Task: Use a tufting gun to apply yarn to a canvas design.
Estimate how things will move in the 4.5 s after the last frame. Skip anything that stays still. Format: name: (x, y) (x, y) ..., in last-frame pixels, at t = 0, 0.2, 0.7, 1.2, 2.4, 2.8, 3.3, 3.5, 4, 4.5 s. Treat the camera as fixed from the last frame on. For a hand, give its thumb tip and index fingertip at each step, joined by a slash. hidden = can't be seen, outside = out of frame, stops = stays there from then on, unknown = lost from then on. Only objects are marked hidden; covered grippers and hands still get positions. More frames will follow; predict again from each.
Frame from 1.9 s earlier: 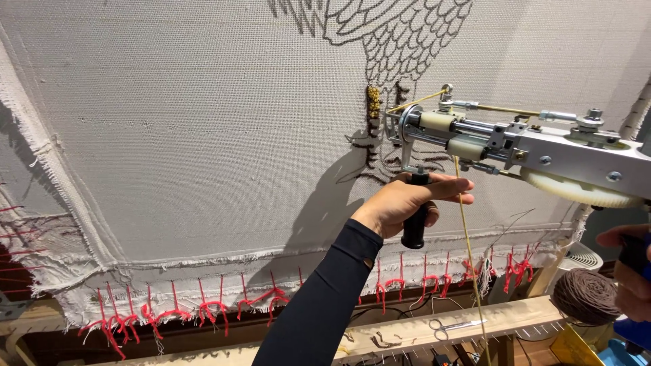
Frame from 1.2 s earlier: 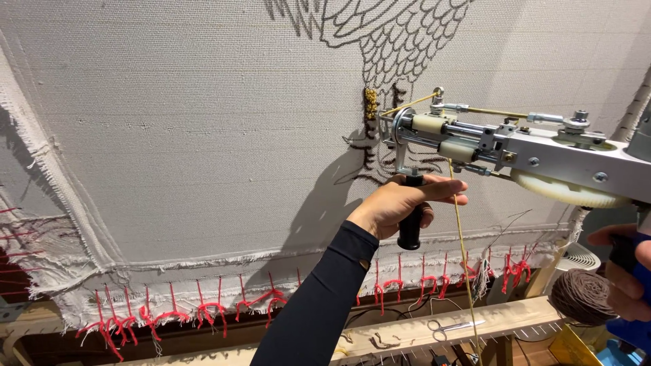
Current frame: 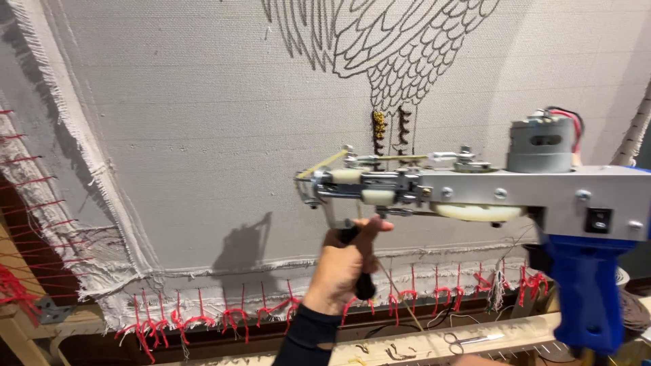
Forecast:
silver and blue tufting gun: (500, 190) (429, 162) (377, 151) (394, 167) (574, 190) (575, 194) (577, 187) (571, 183) (552, 178) (521, 175)
long yellow yarn strand: (387, 274) (359, 267) (329, 270) (338, 280) (399, 300) (437, 200) (439, 194) (437, 192) (427, 183) (414, 183)
left hand: (374, 221)/(385, 231) (315, 205)/(326, 212) (280, 199)/(295, 207) (301, 212)/(315, 219) (445, 222)/(442, 208) (462, 218)/(461, 220) (462, 211)/(462, 212) (460, 210)/(461, 211) (448, 194)/(449, 198) (433, 185)/(435, 190)
right hand: (437, 299)/(408, 259) (493, 241)/(466, 209) unknown

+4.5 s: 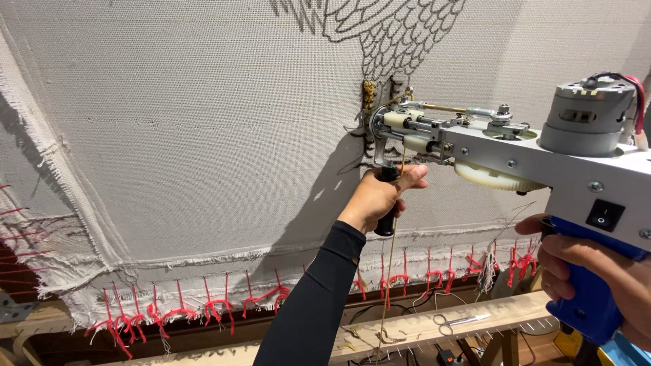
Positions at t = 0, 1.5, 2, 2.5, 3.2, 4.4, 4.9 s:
silver and blue tufting gun: (511, 159) (578, 162) (562, 169) (551, 162) (522, 152) (577, 168) (548, 159)
long yellow yarn strand: (402, 168) (442, 187) (435, 186) (430, 183) (408, 188) (439, 183) (428, 182)
left hand: (422, 170)/(423, 175) (448, 190)/(460, 199) (442, 194)/(454, 203) (444, 189)/(448, 199) (427, 165)/(431, 173) (450, 192)/(457, 200) (447, 188)/(448, 195)

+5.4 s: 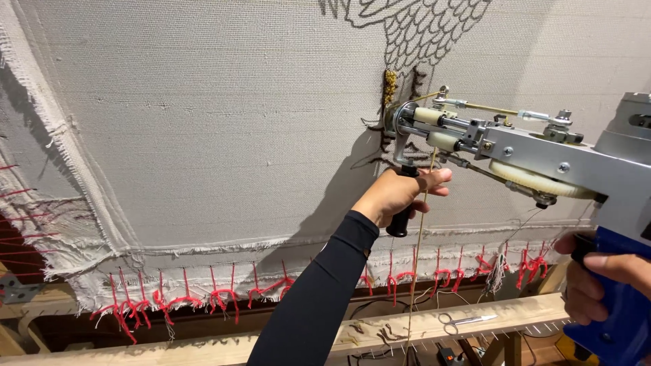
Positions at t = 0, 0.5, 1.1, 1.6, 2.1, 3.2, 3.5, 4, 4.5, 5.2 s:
silver and blue tufting gun: (554, 160) (554, 154) (619, 194) (597, 246) (504, 252) (391, 265) (392, 260) (395, 261) (390, 266) (384, 259)
long yellow yarn strand: (428, 183) (450, 199) (474, 186) (425, 221) (360, 304) (312, 316) stops
left hand: (447, 173)/(446, 182) (445, 168)/(450, 172) (493, 202)/(483, 209) (448, 236)/(456, 249) (367, 250)/(369, 257) (302, 264)/(312, 276) stops

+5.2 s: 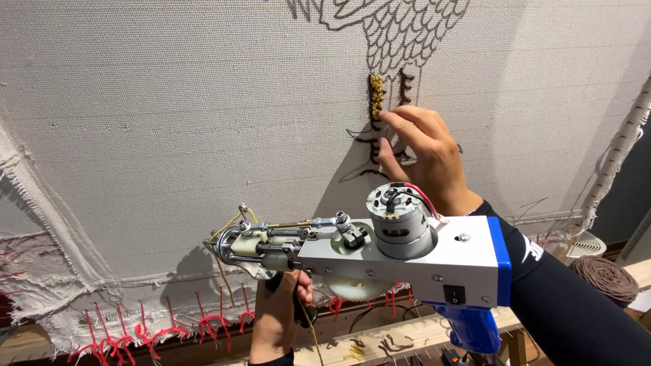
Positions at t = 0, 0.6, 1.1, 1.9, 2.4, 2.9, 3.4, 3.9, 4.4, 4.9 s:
silver and blue tufting gun: (378, 261) (374, 256) (375, 257) (390, 242) (441, 249) (492, 230) (504, 225) (505, 229) (503, 225) (498, 224)
long yellow yarn strand: (309, 325) (311, 326) (311, 326) (306, 314) (341, 327) (367, 252) (375, 250) (379, 254) (376, 250) (376, 250)
left hand: (293, 271)/(303, 283) (294, 269)/(303, 283) (293, 270)/(304, 283) (297, 265)/(302, 274) (341, 268)/(349, 276) (390, 277)/(376, 260) (383, 274)/(379, 275) (395, 283)/(398, 275) (385, 269)/(389, 254) (385, 278)/(393, 275)
right hand: (382, 142)/(382, 116) (379, 144)/(381, 107) (381, 152)/(380, 110) (525, 226)/(458, 224) (478, 286)/(466, 274) (524, 262)/(489, 258) (538, 258)/(491, 258) (540, 261)/(496, 260) (536, 256)/(496, 258) (529, 253)/(492, 258)

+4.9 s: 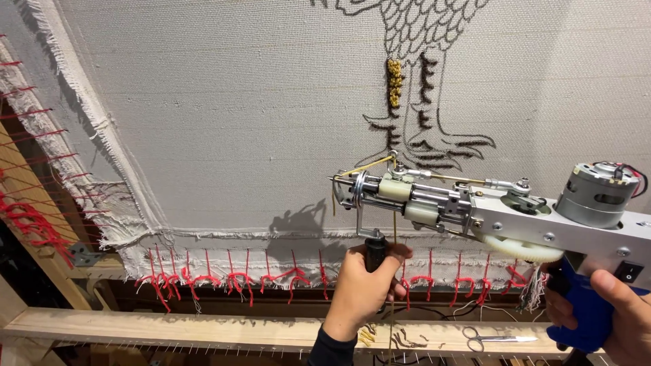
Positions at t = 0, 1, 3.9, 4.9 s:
silver and blue tufting gun: (547, 228) (553, 231) (639, 191) (571, 181)
long yellow yarn strand: (395, 229) (397, 234) (451, 182) (430, 231)
left hand: (398, 255)/(409, 256) (402, 260)/(411, 255) (455, 204)/(454, 196) (439, 180)/(444, 170)
right hand: (594, 272)/(551, 273) (606, 276)/(556, 274) outside (607, 277)/(610, 278)

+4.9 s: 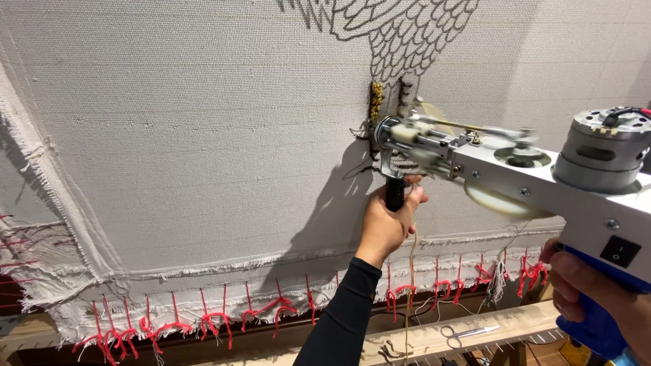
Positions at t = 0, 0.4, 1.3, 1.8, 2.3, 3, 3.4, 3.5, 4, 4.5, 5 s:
silver and blue tufting gun: (524, 183) (548, 193) (601, 193) (590, 193) (573, 191) (542, 187) (534, 183) (534, 182) (543, 176) (599, 176) (594, 184)
long yellow yarn strand: (414, 239) (426, 199) (456, 201) (448, 267) (438, 201) (424, 190) (421, 187) (420, 185) (420, 178) (453, 187) (457, 196)
left hand: (418, 190)/(419, 181) (423, 200)/(428, 204) (451, 238)/(452, 232) (458, 238)/(457, 233) (456, 226)/(451, 234) (442, 204)/(433, 213) (438, 195)/(435, 199) (438, 194)/(435, 198) (438, 188)/(436, 193) (446, 217)/(451, 215) (460, 229)/(459, 232)
right hand: (557, 258)/(554, 258) (586, 274)/(558, 261) unknown

